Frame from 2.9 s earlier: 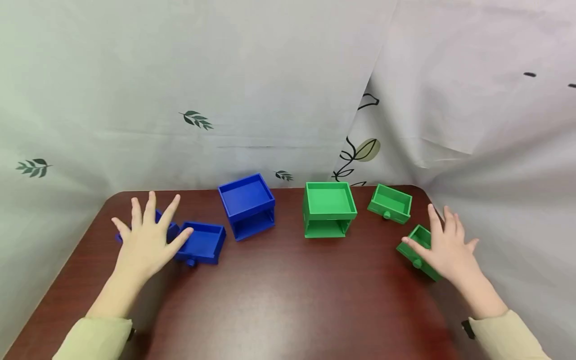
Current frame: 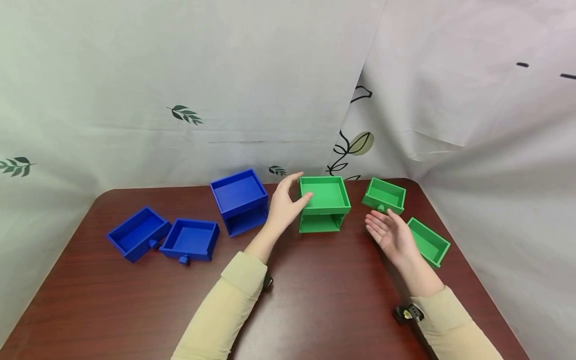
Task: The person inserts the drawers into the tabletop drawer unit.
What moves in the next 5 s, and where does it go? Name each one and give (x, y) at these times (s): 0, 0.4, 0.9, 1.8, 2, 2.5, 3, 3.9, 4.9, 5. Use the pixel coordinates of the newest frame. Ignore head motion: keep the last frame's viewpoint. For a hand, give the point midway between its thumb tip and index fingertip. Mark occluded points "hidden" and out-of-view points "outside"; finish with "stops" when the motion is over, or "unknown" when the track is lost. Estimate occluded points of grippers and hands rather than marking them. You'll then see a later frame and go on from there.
green drawer with knob: (384, 195) (384, 195) (384, 195) (384, 195) (384, 195) (383, 194) (382, 191) (391, 191) (376, 216) (374, 218)
right hand: (378, 210) (375, 212) (374, 210) (380, 207) (380, 206) (379, 203) (378, 199) (390, 206) (376, 238) (373, 242)

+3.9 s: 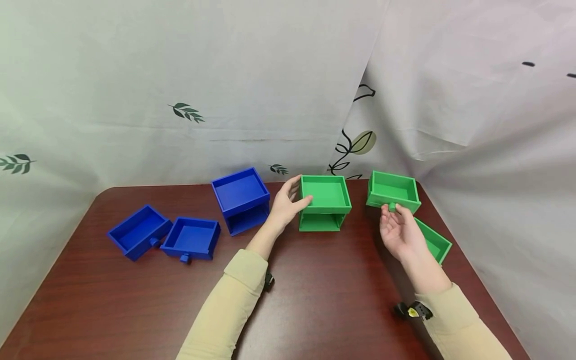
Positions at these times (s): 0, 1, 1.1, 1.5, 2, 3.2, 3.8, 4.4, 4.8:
green drawer with knob: (393, 191) (379, 216) (377, 218) (372, 232) (357, 240) (326, 235) (326, 232) stops
right hand: (392, 206) (378, 238) (376, 242) (370, 255) (356, 263) (324, 258) (324, 255) (326, 253) (325, 247)

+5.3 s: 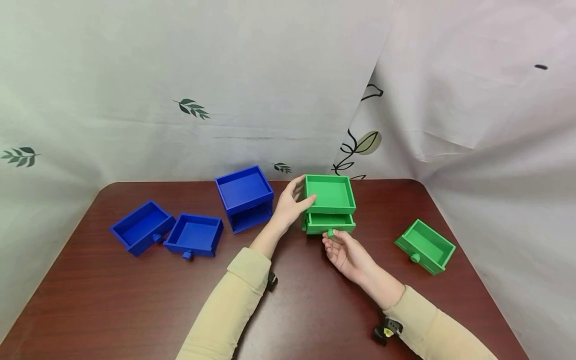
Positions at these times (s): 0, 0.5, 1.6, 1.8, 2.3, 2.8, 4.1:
right hand: (327, 235) (326, 224) (331, 225) (335, 229) (353, 232) (372, 234) (401, 246)

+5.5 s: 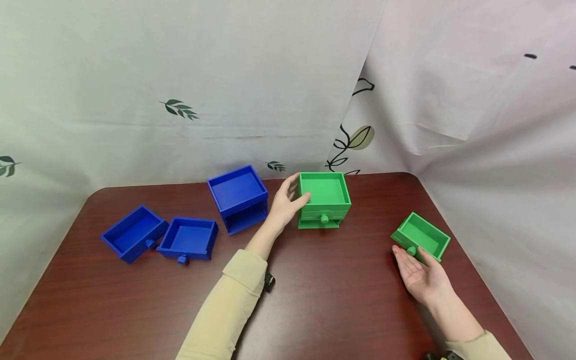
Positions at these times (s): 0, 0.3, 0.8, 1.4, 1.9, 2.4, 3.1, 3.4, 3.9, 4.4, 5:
green drawer with knob: (421, 238) (421, 238) (421, 237) (421, 235) (420, 235) (411, 235) (391, 239) (385, 240) (373, 241) (363, 242) (350, 243)
right hand: (408, 247) (412, 248) (411, 247) (415, 246) (415, 247) (408, 250) (390, 257) (381, 259) (372, 261) (362, 264) (347, 266)

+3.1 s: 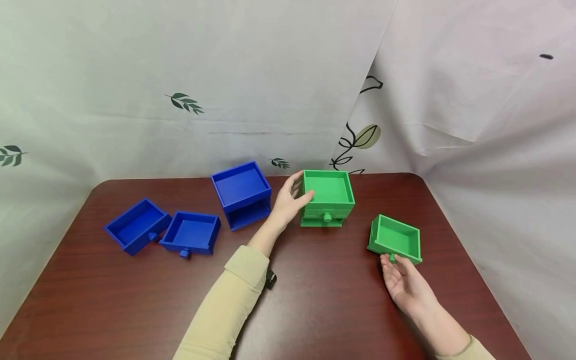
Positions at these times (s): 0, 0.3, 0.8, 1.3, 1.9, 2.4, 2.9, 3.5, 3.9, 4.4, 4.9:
green drawer with knob: (395, 240) (388, 241) (376, 242) (366, 243) (353, 243) (342, 243) (332, 243) (328, 238) (327, 237) (326, 234) (325, 232)
right hand: (393, 258) (384, 260) (374, 262) (364, 264) (349, 266) (339, 266) (329, 265) (323, 260) (323, 257) (321, 253) (321, 248)

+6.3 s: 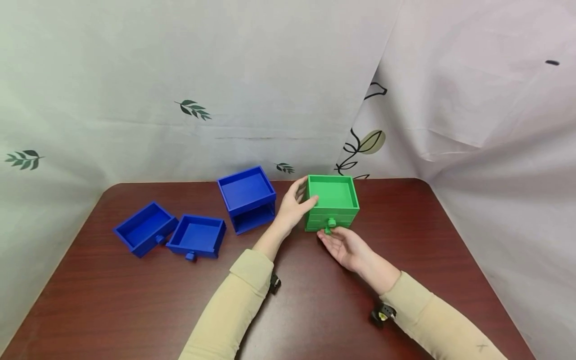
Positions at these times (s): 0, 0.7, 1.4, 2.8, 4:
left hand: (309, 186) (309, 186) (309, 186) (294, 211) unknown

